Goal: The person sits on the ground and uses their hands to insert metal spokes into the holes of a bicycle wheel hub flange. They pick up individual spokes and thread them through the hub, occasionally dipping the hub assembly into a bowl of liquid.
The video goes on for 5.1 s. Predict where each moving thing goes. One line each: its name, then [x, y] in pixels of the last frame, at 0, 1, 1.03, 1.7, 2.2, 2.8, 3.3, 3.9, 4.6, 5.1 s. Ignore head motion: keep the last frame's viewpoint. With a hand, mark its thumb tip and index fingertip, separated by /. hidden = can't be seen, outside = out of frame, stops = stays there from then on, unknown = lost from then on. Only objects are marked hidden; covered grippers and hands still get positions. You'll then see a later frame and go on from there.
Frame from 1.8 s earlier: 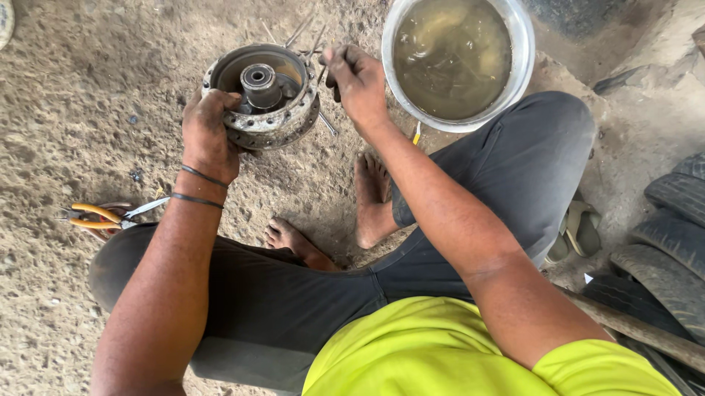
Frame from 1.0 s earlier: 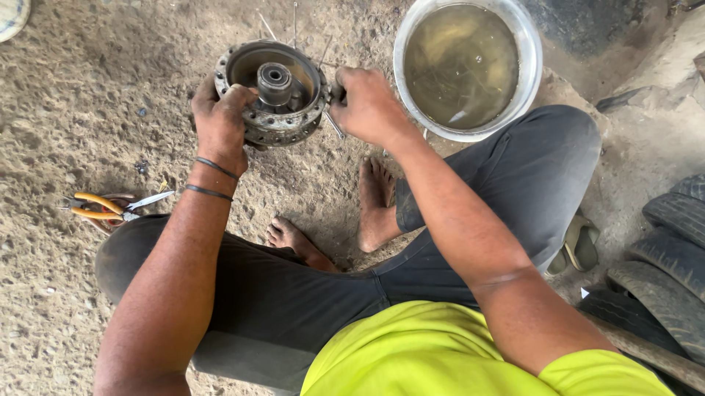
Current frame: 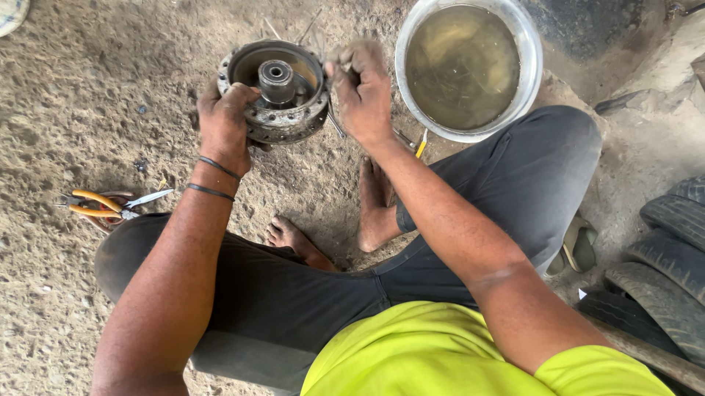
metal wheel hub: [273, 91] [285, 101] [285, 98] [273, 88] [286, 102] [253, 74] [256, 73] [266, 74] [256, 80] [259, 85]
left hand: [251, 93]/[249, 74] [255, 88]/[258, 70] [253, 86]/[257, 70] [248, 90]/[249, 74] [254, 99]/[260, 85] [215, 73]/[230, 72] [221, 73]/[231, 70] [234, 67]/[236, 50] [221, 74]/[223, 69] [235, 73]/[233, 59]
right hand: [333, 56]/[335, 64] [343, 60]/[346, 63] [344, 62]/[352, 60] [376, 29]/[375, 32] [355, 42]/[359, 45] [311, 108]/[303, 106] [380, 61]/[379, 62] [329, 75]/[313, 72] [320, 98]/[316, 75] [362, 41]/[366, 47]

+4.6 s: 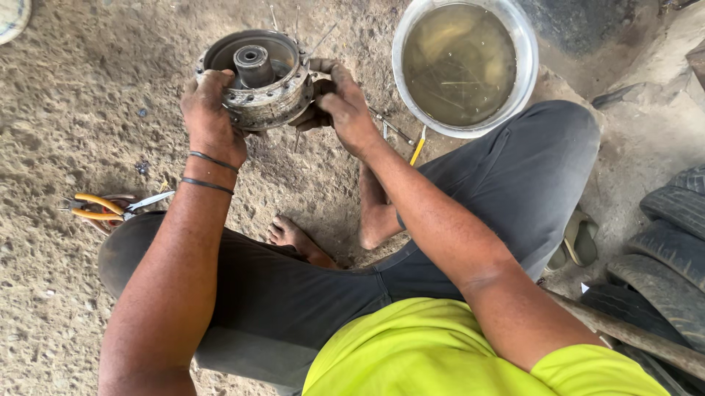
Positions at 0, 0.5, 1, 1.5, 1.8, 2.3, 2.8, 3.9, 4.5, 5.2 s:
metal wheel hub: [256, 79] [259, 84] [264, 93] [270, 90] [271, 98] [257, 85] [232, 71] [253, 74] [265, 82] [279, 97]
left hand: [221, 73]/[222, 69] [235, 72]/[232, 58] [248, 79]/[244, 65] [249, 77]/[246, 63] [256, 84]/[247, 69] [231, 75]/[230, 65] [202, 61]/[202, 53] [224, 71]/[229, 63] [241, 77]/[239, 67] [262, 89]/[251, 66]
right hand: [319, 96]/[314, 73] [359, 38]/[364, 43] [421, 23]/[424, 29] [343, 71]/[339, 86] [341, 50]/[347, 36] [321, 105]/[325, 59] [355, 121]/[350, 122] [321, 89]/[317, 84] [324, 97]/[332, 77] [353, 45]/[355, 51]

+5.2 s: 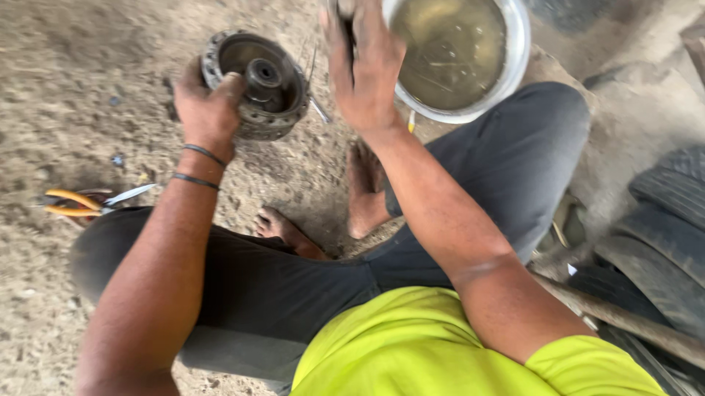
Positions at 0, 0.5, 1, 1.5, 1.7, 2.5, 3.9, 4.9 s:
metal wheel hub: [257, 84] [243, 80] [236, 69] [248, 73] [254, 78] [245, 83] [244, 69] [233, 64]
thin metal spoke: [312, 64] [431, 37] hidden hidden hidden hidden hidden hidden
left hand: [237, 74]/[225, 49] [227, 68]/[221, 47] [205, 63]/[203, 54] [221, 70]/[220, 56] [226, 72]/[223, 61] [218, 74]/[220, 62] [209, 53]/[212, 35] [204, 60]/[203, 52]
right hand: [331, 25]/[334, 33] [390, 33]/[395, 10] [300, 80]/[303, 77] [321, 55]/[323, 54] [315, 57]/[327, 74] [295, 59]/[299, 25] [311, 46]/[309, 44] [360, 23]/[353, 30]

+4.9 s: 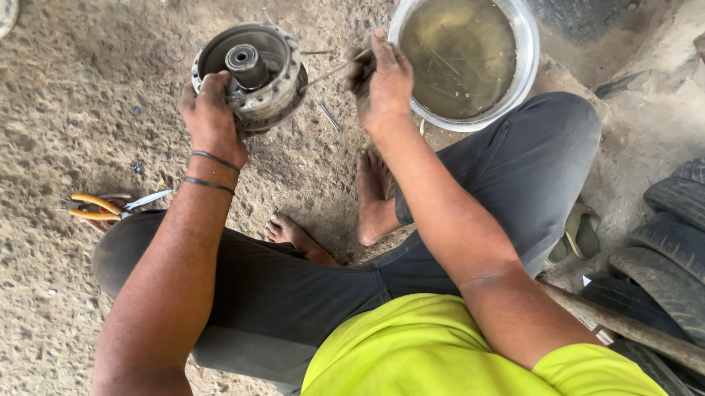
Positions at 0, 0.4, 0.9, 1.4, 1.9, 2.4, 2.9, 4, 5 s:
metal wheel hub: [249, 76] [249, 83] [227, 70] [237, 72] [258, 83] [253, 82] [254, 91] [264, 85] [260, 89]
left hand: [222, 73]/[221, 65] [223, 77]/[222, 69] [196, 68]/[204, 64] [206, 64]/[211, 59] [227, 76]/[228, 68] [226, 74]/[223, 69] [239, 74]/[233, 60] [242, 72]/[238, 56] [236, 78]/[234, 63]
right hand: [371, 36]/[364, 43] [301, 75]/[300, 57] [295, 127]/[302, 140] [379, 77]/[377, 62] [311, 94]/[308, 86] [305, 87]/[308, 81] [415, 12]/[415, 23] [322, 87]/[324, 63] [394, 36]/[408, 20]

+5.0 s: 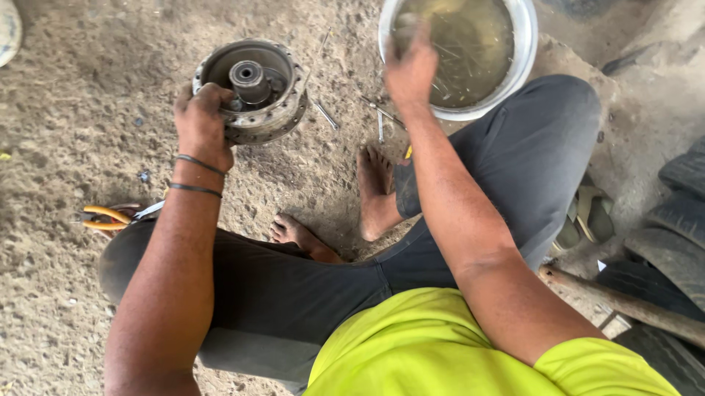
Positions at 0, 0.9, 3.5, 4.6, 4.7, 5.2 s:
metal wheel hub: [250, 91] [251, 86] hidden [468, 61] [471, 61] [460, 63]
left hand: [226, 83]/[223, 68] [220, 82]/[223, 68] [163, 156]/[154, 151] [174, 152]/[167, 141] stops
right hand: [382, 28]/[395, 10] [305, 82]/[295, 78] unknown

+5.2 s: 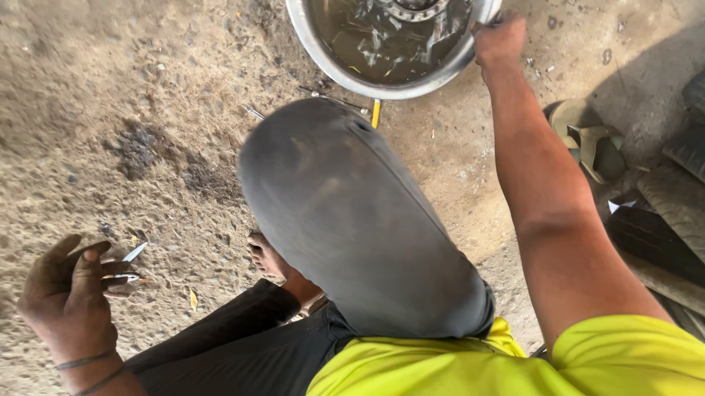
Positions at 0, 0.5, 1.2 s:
round metal bowl: [393, 4] [427, 41] [488, 71]
left hand: [88, 251]/[79, 239] [95, 280]/[85, 269] [55, 301]/[42, 283]
right hand: [473, 13]/[491, 9] [497, 48]/[508, 49] [519, 127]/[523, 131]

